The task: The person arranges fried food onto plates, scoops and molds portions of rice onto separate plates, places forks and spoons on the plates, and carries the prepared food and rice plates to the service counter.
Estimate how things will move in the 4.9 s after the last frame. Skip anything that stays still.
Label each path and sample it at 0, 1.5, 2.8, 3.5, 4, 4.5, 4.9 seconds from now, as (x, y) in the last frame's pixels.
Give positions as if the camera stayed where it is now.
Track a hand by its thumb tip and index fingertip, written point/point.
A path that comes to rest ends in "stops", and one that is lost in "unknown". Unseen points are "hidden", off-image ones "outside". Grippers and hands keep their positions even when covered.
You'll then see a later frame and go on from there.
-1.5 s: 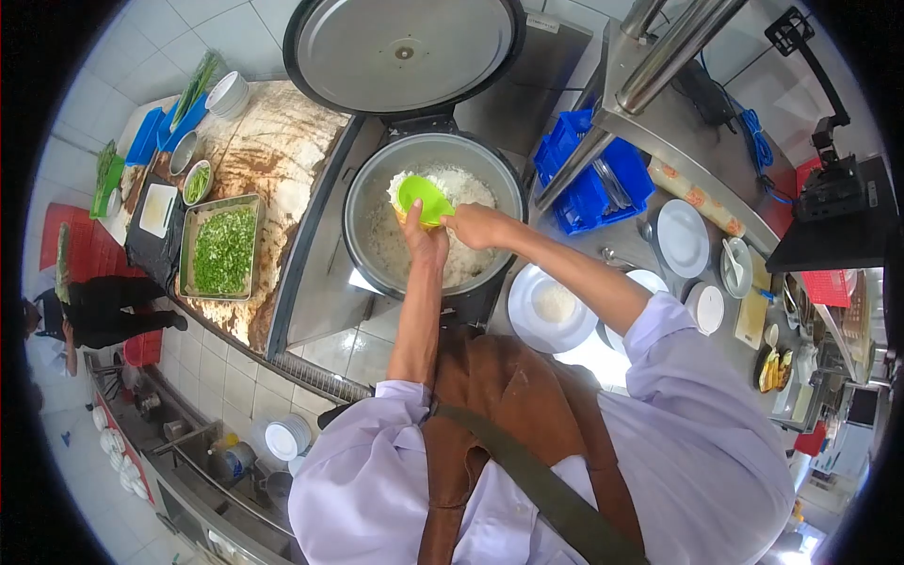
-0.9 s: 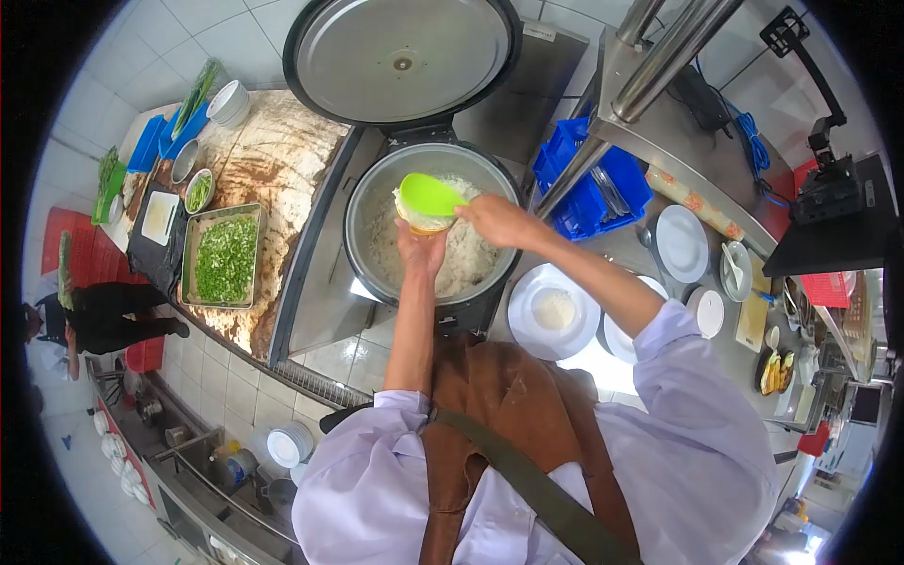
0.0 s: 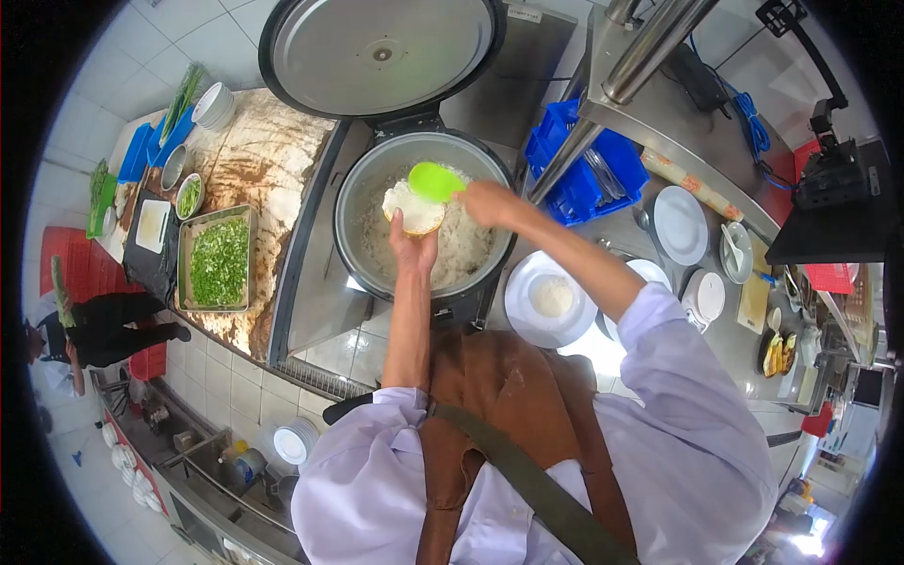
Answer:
green rice paddle: (442, 185) (428, 163) (432, 184) (679, 279) (728, 299) (739, 331) (753, 267)
small yellow rice mold: (414, 210) (394, 206) (436, 213) (498, 232) (734, 287) (754, 248) (768, 262)
molded rice portion: (412, 205) (403, 201) (418, 205) (407, 213) (612, 240) (659, 231) (683, 226)
left hand: (394, 208)/(402, 190) (380, 215)/(392, 190) (400, 205)/(412, 184) (404, 224)/(415, 199) (631, 241)/(639, 233) (703, 237)/(705, 213) (702, 246)/(717, 224)
right hand: (455, 204)/(469, 208) (451, 180)/(465, 189) (454, 199)/(466, 206) (670, 304)/(676, 305) (716, 317)/(714, 319) (728, 344)/(727, 345) (746, 283)/(746, 285)

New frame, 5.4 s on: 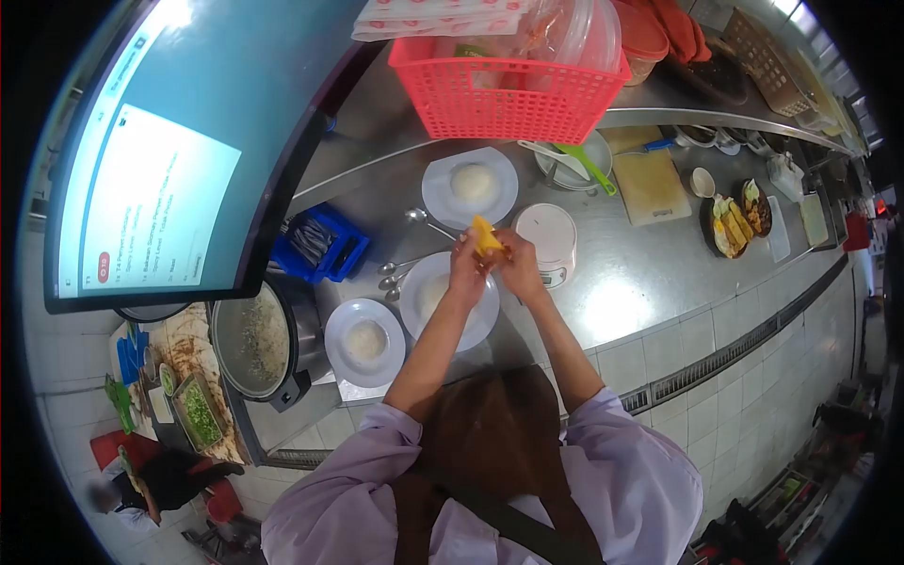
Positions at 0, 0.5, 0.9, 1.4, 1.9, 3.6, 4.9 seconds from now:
small yellow rice mold: (486, 237) (587, 139) stops
rice cooker lid: (153, 312) (153, 312) (153, 312) (153, 312) (153, 312) (223, 346) (240, 340)
left hand: (474, 235)/(478, 231) (332, 383)/(412, 310) (216, 543)/(240, 539) (198, 360)/(208, 333) (189, 371)/(205, 355) (228, 410)/(214, 415) (305, 414)/(285, 416)
right hand: (493, 248)/(495, 235) (594, 123)/(590, 120) (533, 148)/(540, 142) (216, 403)/(196, 375) (209, 389)/(198, 359) (491, 169)/(494, 157) (290, 235)/(293, 229)

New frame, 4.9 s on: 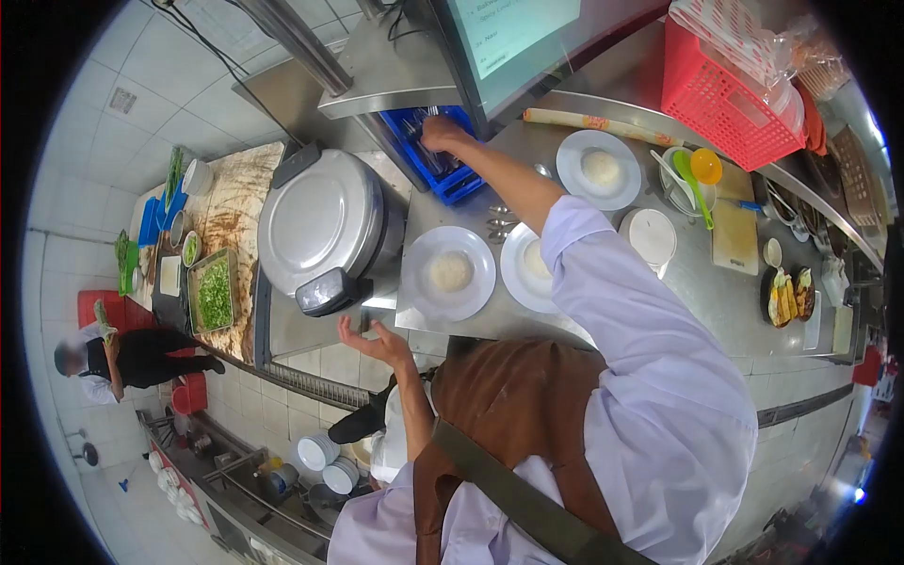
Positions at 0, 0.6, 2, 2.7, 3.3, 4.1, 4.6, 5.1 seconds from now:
metal spoon: hidden hidden hidden hidden hidden (516, 251) (454, 295) (438, 300)
metal spoon: hidden hidden hidden hidden hidden hidden (499, 267) (581, 288)
metal fork: hidden hidden hidden hidden hidden (540, 244) (518, 263) (594, 296)
left hand: (373, 321)/(347, 316) (426, 242)/(423, 224) (480, 155)/(471, 150) (473, 180)/(469, 171) (478, 174)/(472, 171) (522, 299)/(529, 295) (441, 306)/(442, 303) (407, 305)/(401, 295)
right hand: (426, 137)/(429, 133) (470, 152)/(469, 142) (519, 159)/(518, 167) (604, 240)/(600, 246) (619, 277)/(621, 278) (523, 258)/(524, 259) (504, 264)/(508, 259) (585, 279)/(590, 278)

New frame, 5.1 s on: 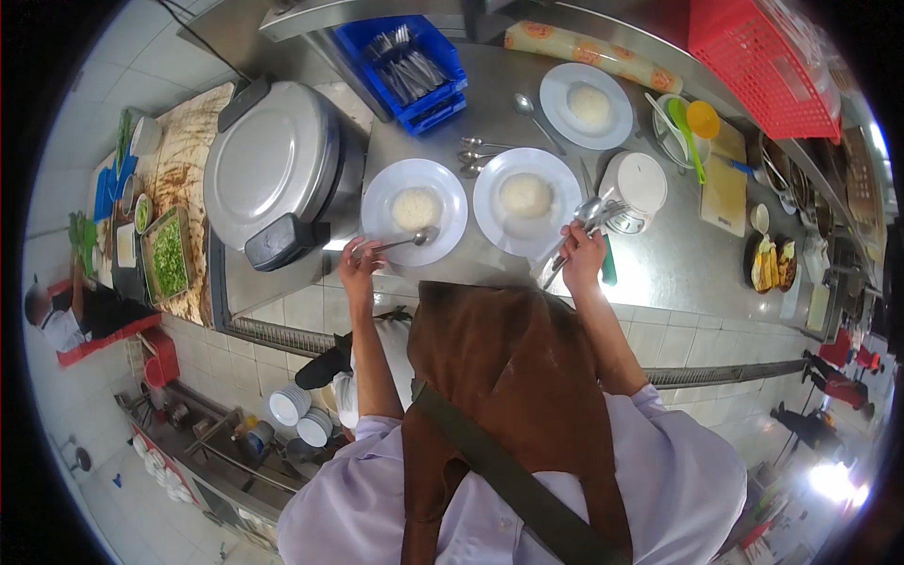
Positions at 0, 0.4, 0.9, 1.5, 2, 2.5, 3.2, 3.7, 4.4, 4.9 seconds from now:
metal spoon: (572, 234) (552, 245) (539, 235) (535, 233) (531, 231) (524, 232) (514, 232) stops
metal fork: (582, 243) (575, 248) (562, 244) (547, 255) (557, 253) (526, 242) (519, 239) stops
metal fork: hidden hidden hidden hidden hidden hidden (562, 205) (434, 255) (408, 241) (406, 238)
left hand: (369, 249)/(361, 239) (368, 249)/(355, 236) (374, 254)/(363, 242) (421, 237)/(423, 227) (511, 260)/(513, 241) (499, 257)/(502, 243) (428, 238)/(424, 224) (413, 239)/(417, 226) (415, 251)/(415, 230) (402, 252)/(409, 242)
right hand: (572, 223)/(577, 222) (563, 239)/(565, 237) (546, 235)/(550, 236) (548, 241)/(545, 244) (560, 237)/(555, 244) (529, 241)/(525, 252) (555, 188)/(550, 191) (433, 254)/(429, 267) (446, 109)/(448, 107) (438, 122)/(433, 115)

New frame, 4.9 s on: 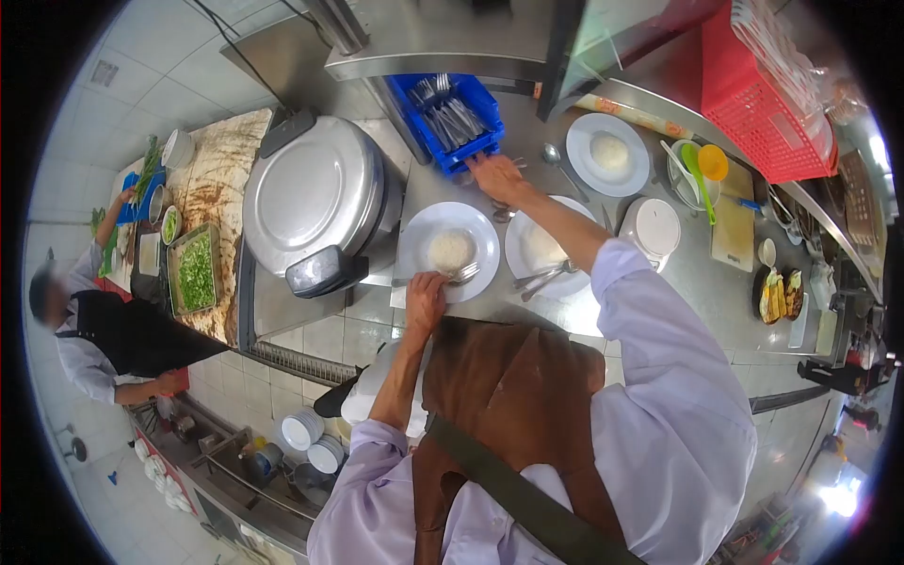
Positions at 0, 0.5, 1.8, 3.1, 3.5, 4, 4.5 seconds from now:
white plate: (607, 154) (607, 154) (607, 154) (607, 154) (612, 157) (574, 218) (480, 260)
molded rice portion: (610, 153) (610, 153) (610, 153) (610, 153) (613, 152) (571, 208) (475, 249)
metal fork: (445, 277) (429, 289) (429, 289) (429, 289) (429, 289) (429, 289) hidden
metal spoon: hidden hidden (594, 169) (590, 168) (599, 166) (570, 237) (481, 281)
metal fork: hidden (507, 158) (620, 290) (581, 173) (597, 171) (570, 248) (489, 293)
left hand: (439, 290)/(446, 281) (405, 293)/(389, 285) (573, 158)/(571, 140) (561, 161)/(542, 147) (546, 169)/(534, 154) (531, 193)/(545, 196) (433, 274)/(447, 258)
right hand: (476, 169)/(471, 162) (464, 148)/(460, 135) (630, 269)/(625, 273) (610, 187)/(610, 188) (618, 191)/(620, 187) (614, 254)/(610, 244) (575, 281)/(571, 278)

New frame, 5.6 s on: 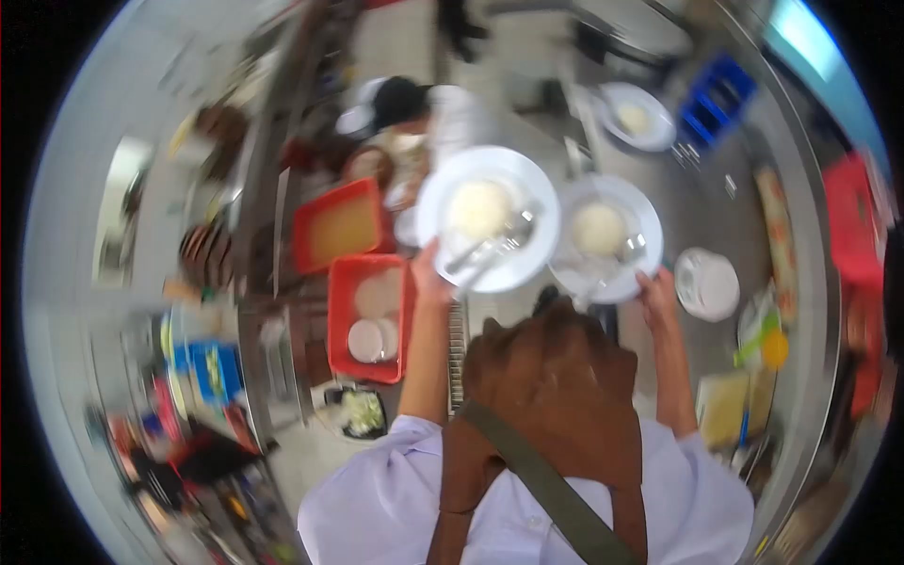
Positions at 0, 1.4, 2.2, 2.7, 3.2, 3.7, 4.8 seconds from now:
white plate: (487, 219) outside (229, 561) (195, 538) (162, 507) (157, 496) hidden
white plate: (603, 237) (247, 548) (200, 542) (170, 514) (149, 485) (147, 477) hidden
molded rice portion: (480, 210) outside (230, 560) (195, 537) (163, 507) (158, 497) hidden
metal spoon: (605, 257) (270, 516) (214, 523) (177, 496) (154, 469) (153, 465) hidden
metal fork: (607, 275) (270, 523) (216, 528) (180, 501) (156, 473) (154, 468) hidden
metal spoon: (489, 242) outside (232, 561) (199, 538) (166, 505) (159, 493) hidden
metal fork: (493, 256) outside (235, 558) (201, 536) (167, 503) (159, 490) hidden
left hand: (436, 239)/(450, 230) outside outside/(237, 564) (202, 545)/(201, 540) (169, 513)/(168, 507) (163, 501)/(162, 497) (217, 523)/(218, 519)
right hand: (638, 273)/(638, 262) (246, 540)/(246, 538) (201, 535)/(200, 533) (172, 510)/(171, 508) (150, 480)/(149, 478) (148, 472)/(147, 470) (224, 524)/(224, 522)

